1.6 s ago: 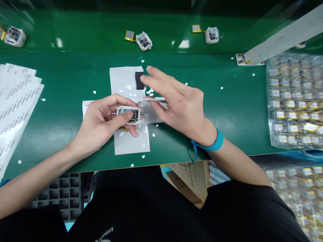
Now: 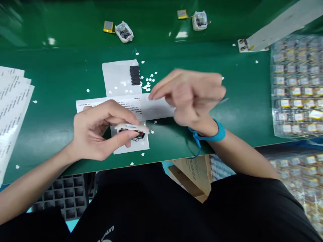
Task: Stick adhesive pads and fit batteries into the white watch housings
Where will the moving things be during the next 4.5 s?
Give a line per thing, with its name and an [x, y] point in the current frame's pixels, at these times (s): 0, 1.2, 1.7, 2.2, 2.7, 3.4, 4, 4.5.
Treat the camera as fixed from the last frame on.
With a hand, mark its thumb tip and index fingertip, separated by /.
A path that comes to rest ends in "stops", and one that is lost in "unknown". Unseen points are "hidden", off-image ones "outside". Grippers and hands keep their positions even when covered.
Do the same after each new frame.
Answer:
metal tweezers: hidden [165, 77] [175, 65] [169, 84] [166, 89] [166, 95] [185, 77] [168, 70]
white watch housing with battery: [132, 131] [128, 109] [124, 106] [127, 100] [125, 101] [124, 102] [122, 101] [127, 102]
small white adhesive pad: hidden hidden [139, 85] [122, 102] [119, 103] [119, 105] [120, 99] hidden
left hand: [139, 130]/[139, 123] [131, 110]/[130, 105] [130, 105]/[126, 103] [138, 114]/[129, 93] [139, 114]/[122, 99] [130, 111]/[123, 99] [129, 103]/[121, 97] [127, 102]/[130, 98]

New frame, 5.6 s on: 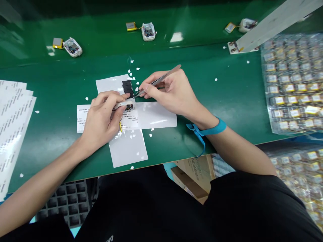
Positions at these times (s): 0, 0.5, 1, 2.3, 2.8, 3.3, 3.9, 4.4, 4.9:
metal tweezers: [157, 81] [158, 79] [188, 69] [163, 126] [176, 119] [156, 125] [155, 111] [158, 117] [157, 132]
white watch housing with battery: [125, 106] [125, 107] [64, 76] [112, 106] [110, 103] [46, 79] outside stops
white watch housing with battery: [73, 47] [73, 47] [73, 47] [73, 47] [73, 47] [73, 47] [60, 57] [124, 111] [122, 114]
thin black adhesive strip: hidden hidden [123, 86] [118, 115] hidden hidden hidden hidden hidden
left hand: [123, 107]/[127, 104] [126, 107]/[130, 103] [70, 83]/[73, 84] [123, 108]/[115, 107] [127, 109]/[114, 106] unknown
right hand: [136, 88]/[142, 94] [134, 90]/[139, 96] [154, 72]/[145, 80] [134, 127]/[127, 124] [136, 119]/[129, 118] [133, 122]/[129, 118] [142, 106]/[132, 109] [136, 110]/[131, 104] [137, 112]/[131, 111]

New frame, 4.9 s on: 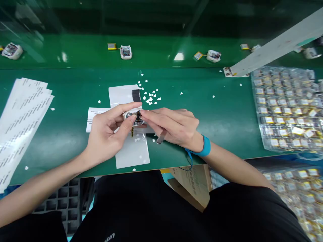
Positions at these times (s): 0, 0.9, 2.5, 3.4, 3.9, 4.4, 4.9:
metal tweezers: [161, 136] [165, 111] hidden [161, 96] [173, 83] [169, 98] [169, 99]
white watch housing with battery: [134, 117] [131, 117] [138, 124] [133, 116] [134, 116] [143, 125] [143, 127]
small white adhesive pad: hidden hidden hidden hidden [144, 103] [139, 125] [141, 127]
left hand: [137, 117]/[145, 106] [135, 110]/[139, 110] [145, 116]/[127, 120] [138, 112]/[133, 111] [139, 113]/[137, 110] [149, 136]/[150, 115] [149, 137]/[151, 118]

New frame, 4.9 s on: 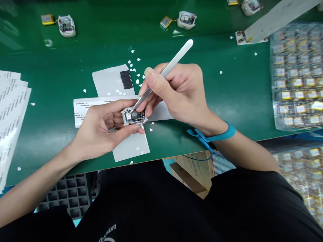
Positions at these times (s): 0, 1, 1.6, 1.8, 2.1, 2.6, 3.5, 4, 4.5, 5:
metal tweezers: [161, 76] [156, 68] [157, 69] [157, 68] [158, 68] [189, 52] [169, 115] [172, 105] [167, 104] [173, 100]
white watch housing with battery: [134, 116] [116, 89] [117, 91] [118, 91] [119, 92] [41, 49] [111, 96] [115, 100] [116, 94] [116, 92]
thin black adhesive strip: hidden hidden hidden hidden hidden [121, 62] [111, 108] [112, 111] [114, 108] [115, 105]
left hand: [144, 128]/[146, 105] [117, 86]/[118, 86] [120, 88]/[118, 90] unknown
right hand: [142, 67]/[144, 99] [136, 68]/[141, 86] [135, 69]/[140, 88] [135, 67]/[141, 86] [136, 67]/[142, 86] [172, 44]/[155, 64] [137, 118]/[131, 119] [136, 112]/[134, 118] [137, 109]/[131, 114] [141, 102]/[133, 107]

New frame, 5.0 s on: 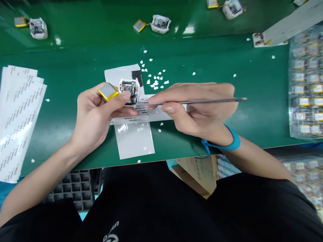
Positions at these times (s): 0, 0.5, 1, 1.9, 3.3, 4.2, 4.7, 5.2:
metal tweezers: [190, 102] [189, 100] [187, 125] [181, 138] [199, 121] [187, 127] [189, 118] [204, 115]
white watch housing with battery: [129, 91] [129, 89] [132, 102] [131, 100] [129, 99] [135, 104] [134, 99] [133, 98]
thin black adhesive strip: [130, 104] [130, 101] [131, 105] [132, 111] [133, 111] hidden hidden hidden
left hand: [133, 94]/[127, 99] [127, 92]/[125, 96] [136, 101]/[125, 108] [133, 102]/[122, 111] [132, 102]/[122, 110] [137, 109]/[129, 112] [139, 101]/[137, 92] [137, 99]/[133, 88]
right hand: [156, 103]/[147, 107] [159, 104]/[145, 105] [152, 115]/[151, 118] [151, 131]/[149, 124] [154, 119]/[152, 116] [154, 121]/[152, 127] [150, 121]/[149, 114] [158, 115]/[150, 115]

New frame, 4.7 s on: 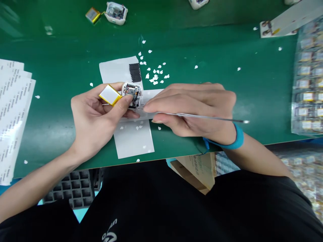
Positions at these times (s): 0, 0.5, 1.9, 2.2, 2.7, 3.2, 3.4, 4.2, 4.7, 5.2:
metal tweezers: [191, 116] [208, 113] hidden [207, 122] [196, 128] [190, 81] [189, 69] [196, 45] [274, 64] [216, 133]
white watch housing with battery: [132, 95] [130, 93] [131, 94] hidden hidden [94, 80] [87, 68] outside stops
white watch housing with battery: [116, 13] [116, 13] [116, 13] [116, 13] [116, 13] [116, 13] [116, 13] [116, 13] [116, 13] outside
left hand: [136, 97]/[135, 87] [135, 95]/[130, 83] [140, 98]/[133, 86] [136, 95]/[131, 81] [132, 93]/[129, 85] [133, 88]/[123, 87] [128, 78]/[120, 80] outside outside [78, 31]/[74, 29]
right hand: [149, 119]/[147, 111] [158, 113]/[149, 112] unknown

